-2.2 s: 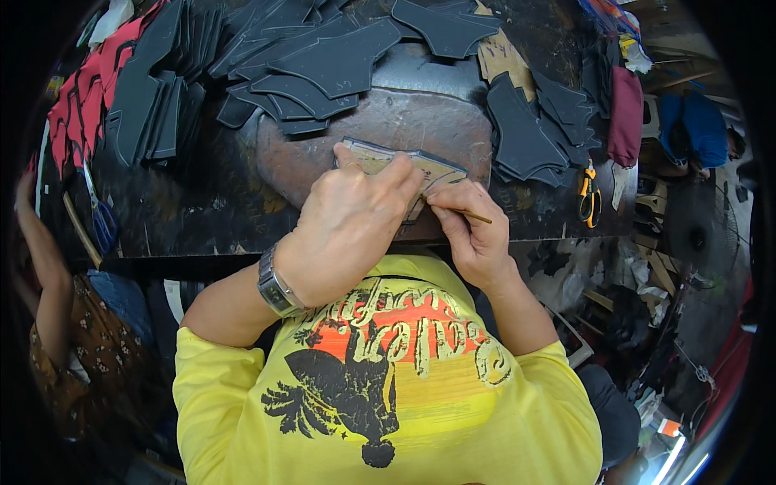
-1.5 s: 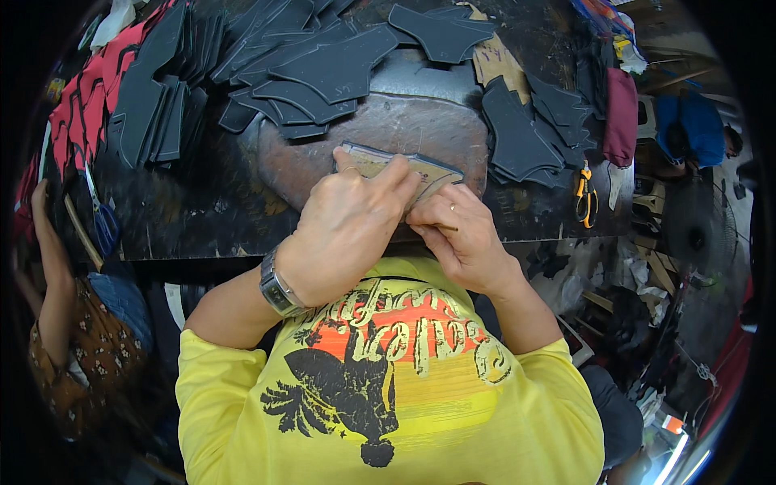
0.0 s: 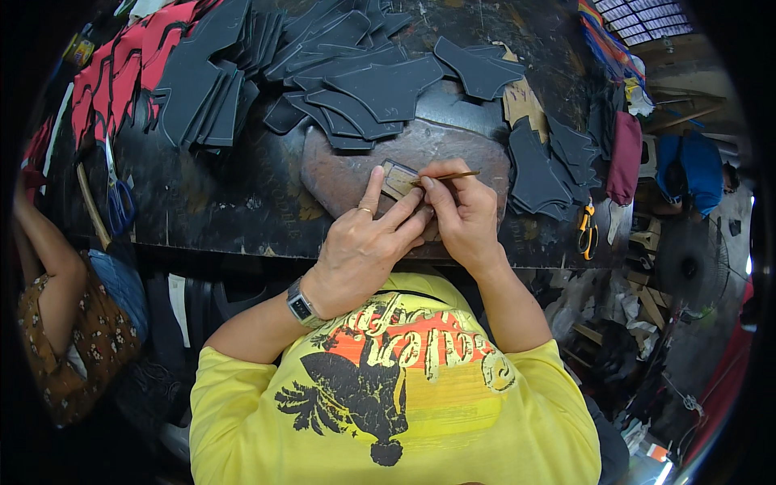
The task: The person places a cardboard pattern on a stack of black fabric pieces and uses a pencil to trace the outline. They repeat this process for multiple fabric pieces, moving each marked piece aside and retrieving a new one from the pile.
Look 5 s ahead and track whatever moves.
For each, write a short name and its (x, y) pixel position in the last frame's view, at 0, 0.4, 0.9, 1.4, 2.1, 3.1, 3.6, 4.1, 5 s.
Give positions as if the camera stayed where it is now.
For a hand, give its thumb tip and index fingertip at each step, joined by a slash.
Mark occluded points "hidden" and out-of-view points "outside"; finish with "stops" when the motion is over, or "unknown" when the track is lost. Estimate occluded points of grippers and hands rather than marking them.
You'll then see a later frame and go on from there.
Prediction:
brown cardboard pattern: (406, 184) (397, 190) (397, 188) (428, 201) (415, 205) (418, 198) (422, 200) (531, 164) (599, 185)
thin marking pencil: (449, 177) (428, 172) (424, 165) (467, 146) (438, 177) (442, 215) (464, 218) (563, 188) (620, 212)
black fabric piece: (404, 167) (391, 165) (389, 162) (404, 166) (396, 166) (421, 175) (421, 175) (510, 171) (528, 170)
black fabric piece: (480, 69) (480, 69) (480, 69) (480, 69) (480, 69) (480, 69) (480, 69) (480, 69) (458, 169)
left hand: (415, 241)/(421, 214) (413, 239)/(419, 215) (413, 239)/(419, 215) (414, 238)/(423, 211) (386, 245)/(400, 212) (388, 241)/(403, 212) (383, 239)/(397, 211) (429, 171)/(441, 139) (424, 188)/(444, 178)
right hand: (424, 185)/(422, 178) (409, 176)/(403, 170) (409, 172)/(402, 166) (442, 149)/(437, 142) (415, 186)/(409, 184) (425, 228)/(421, 223) (440, 202)/(449, 186) (544, 177)/(548, 172) (608, 199)/(615, 192)

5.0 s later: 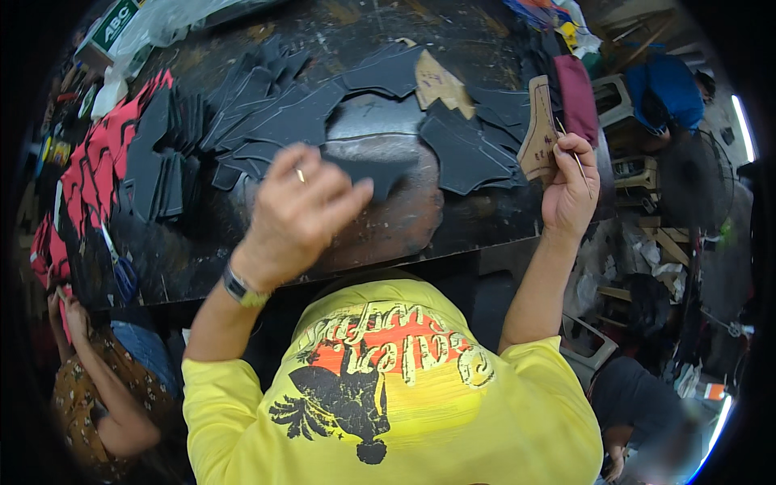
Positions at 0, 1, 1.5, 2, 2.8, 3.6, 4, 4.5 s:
brown cardboard pattern: (541, 136) (353, 217) (353, 216) (355, 216) (355, 216) (359, 211) stops
thin marking pencil: (574, 155) (395, 198) (401, 196) (423, 197) (420, 198) (421, 188) (409, 190) (409, 193)
black fabric piece: (373, 173) (340, 190) (343, 191) (352, 191) stops
left hand: (345, 201)/(359, 186) (314, 223)/(311, 198) (316, 219)/(316, 199) (329, 229)/(314, 201) (340, 239)/(326, 202) (349, 244)/(372, 210) (350, 244)/(373, 206) (351, 240)/(371, 204)
right hand: (556, 147)/(561, 136) (371, 200)/(368, 191) (374, 196)/(376, 184) (402, 201)/(403, 190) (401, 201)/(401, 190) (404, 189)/(395, 178) (390, 194)/(384, 185) (394, 197)/(388, 191)

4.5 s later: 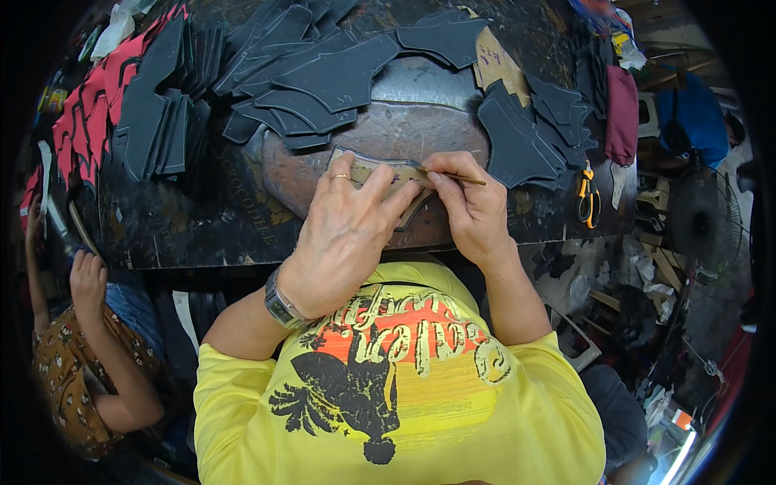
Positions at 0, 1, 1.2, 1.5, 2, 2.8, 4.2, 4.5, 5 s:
brown cardboard pattern: (398, 182) (406, 190) (406, 190) (406, 190) (407, 186) (395, 188) (347, 159) (349, 161) (383, 188)
thin marking pencil: (453, 176) (473, 177) (474, 172) (452, 194) (419, 223) (437, 162) (377, 141) (378, 146) (403, 124)
black fabric piece: (390, 161) (406, 163) (405, 163) (408, 163) (413, 163) (384, 159) hidden hidden (358, 149)
left hand: (381, 217)/(410, 180) (380, 222)/(398, 174) (380, 222)/(398, 175) (379, 221)/(399, 173) (382, 220)/(396, 174) (383, 227)/(390, 189) (386, 228)/(390, 194) (385, 229)/(390, 194) (368, 222)/(359, 185)
right hand: (436, 177)/(431, 169) (453, 181)/(452, 173) (458, 173)/(456, 170) (439, 186)/(437, 181) (411, 226)/(408, 217) (414, 161)/(415, 155) (364, 154)/(357, 144) (361, 151)/(356, 143) (372, 148)/(367, 144)

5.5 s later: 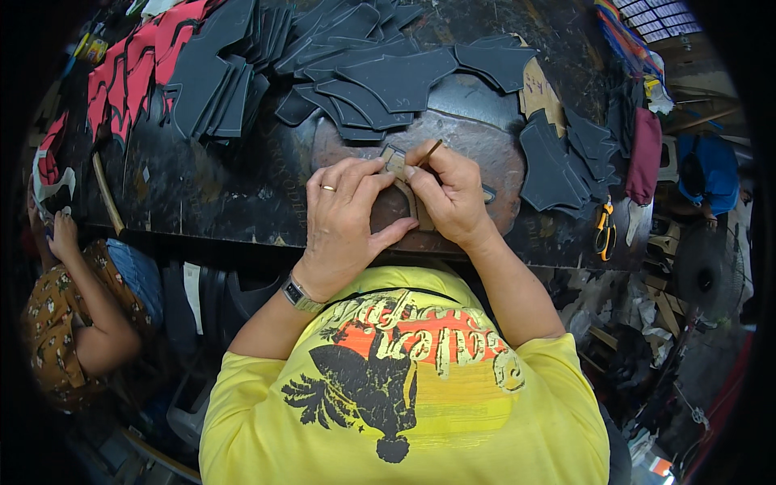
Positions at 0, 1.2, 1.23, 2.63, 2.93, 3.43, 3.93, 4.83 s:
brown cardboard pattern: (412, 192) (421, 190) (420, 188) (570, 150) (589, 160) (591, 158) (438, 202) (427, 208)
thin marking pencil: (426, 156) (440, 213) (439, 215) (599, 182) (617, 211) (623, 207) (485, 202) (478, 179)
black fabric piece: (399, 152) (429, 170) (428, 169) (543, 164) stops
black fabric piece: (497, 64) (497, 64) (497, 64) (511, 65) (505, 52) (494, 175) (427, 164) (428, 181)
left hand: (402, 222)/(394, 176) (400, 225)/(395, 183) (400, 225)/(394, 183) (503, 90)/(514, 61) (508, 66)/(499, 56) (457, 193)/(483, 182) (396, 200)/(400, 177) (379, 202)/(393, 177)
right hand: (410, 167)/(407, 165) (426, 229)/(425, 222) (424, 231)/(424, 224) (578, 171)/(583, 170) (601, 182)/(608, 180) (604, 185)/(613, 181) (463, 194)/(463, 185) (456, 203)/(458, 192)

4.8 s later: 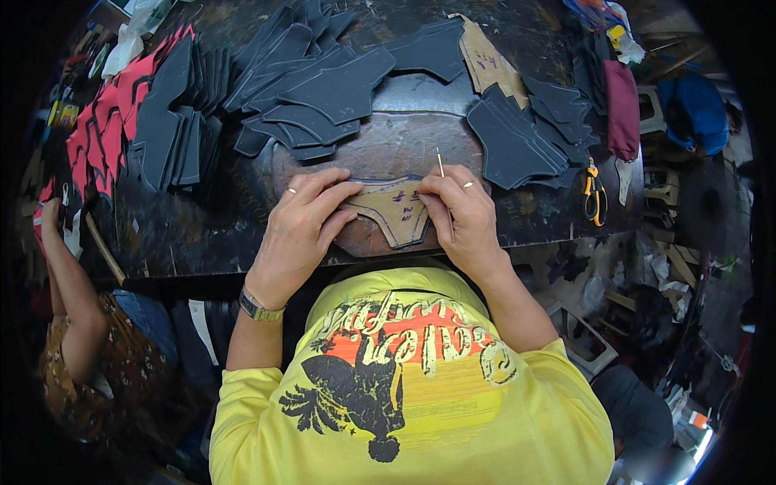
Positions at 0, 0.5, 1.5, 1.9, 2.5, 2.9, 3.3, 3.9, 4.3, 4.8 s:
thin marking pencil: (441, 170) (447, 169) (452, 185) (455, 192) (455, 192) (477, 199) (463, 189) (476, 203) (464, 186) (459, 182)
black fabric piece: (390, 182) (390, 172) (391, 174) (389, 172) (391, 174) (401, 173) stops
left hand: (347, 213)/(355, 185) (343, 199)/(353, 182) (341, 205)/(356, 190) (341, 210)/(357, 191) (361, 233)/(370, 204) (376, 243)/(374, 206) (387, 252)/(375, 206) (384, 251)/(385, 203) (387, 251)/(388, 201) (392, 241)/(406, 194)
right hand: (425, 198)/(423, 187) (431, 192)/(430, 182) (430, 194)/(431, 185) (428, 197)/(431, 184) (426, 196)/(429, 183) (453, 198)/(451, 187) (450, 203)/(447, 191) (460, 202)/(456, 191) (455, 210)/(449, 195) (461, 205)/(448, 188)

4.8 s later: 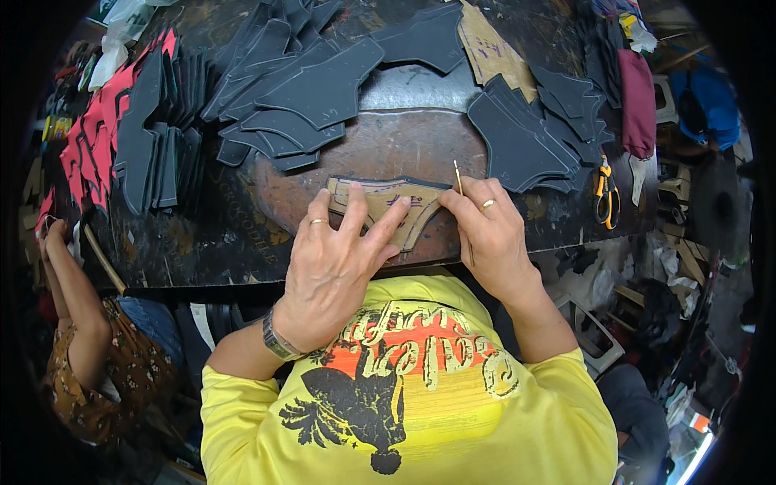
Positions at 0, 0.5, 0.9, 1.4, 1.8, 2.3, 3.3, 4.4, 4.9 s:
brown cardboard pattern: (388, 210) (397, 205) (407, 214) (408, 214) (408, 215) (408, 215) (413, 210) stops
thin marking pencil: (460, 184) (490, 196) (455, 192) (447, 200) (451, 192) (450, 192) (516, 194) (460, 208) (432, 253)
black fabric piece: (395, 181) (399, 180) (387, 179) (394, 180) (396, 180) (395, 180) (415, 180) stops
left hand: (387, 249)/(400, 200) (388, 244)/(406, 195) (389, 247)/(396, 185) (389, 247)/(399, 183) (388, 245)/(396, 186) (387, 243)/(393, 185) (386, 242)/(395, 186) (388, 240)/(395, 186) (391, 238)/(401, 183)
right hand: (462, 209)/(447, 192) (460, 189)/(448, 176) (434, 189)/(428, 180) (426, 193)/(420, 187) (429, 190)/(423, 185) (430, 189)/(422, 184) (493, 194)/(484, 183) (446, 208)/(441, 202) (423, 251)/(415, 247)

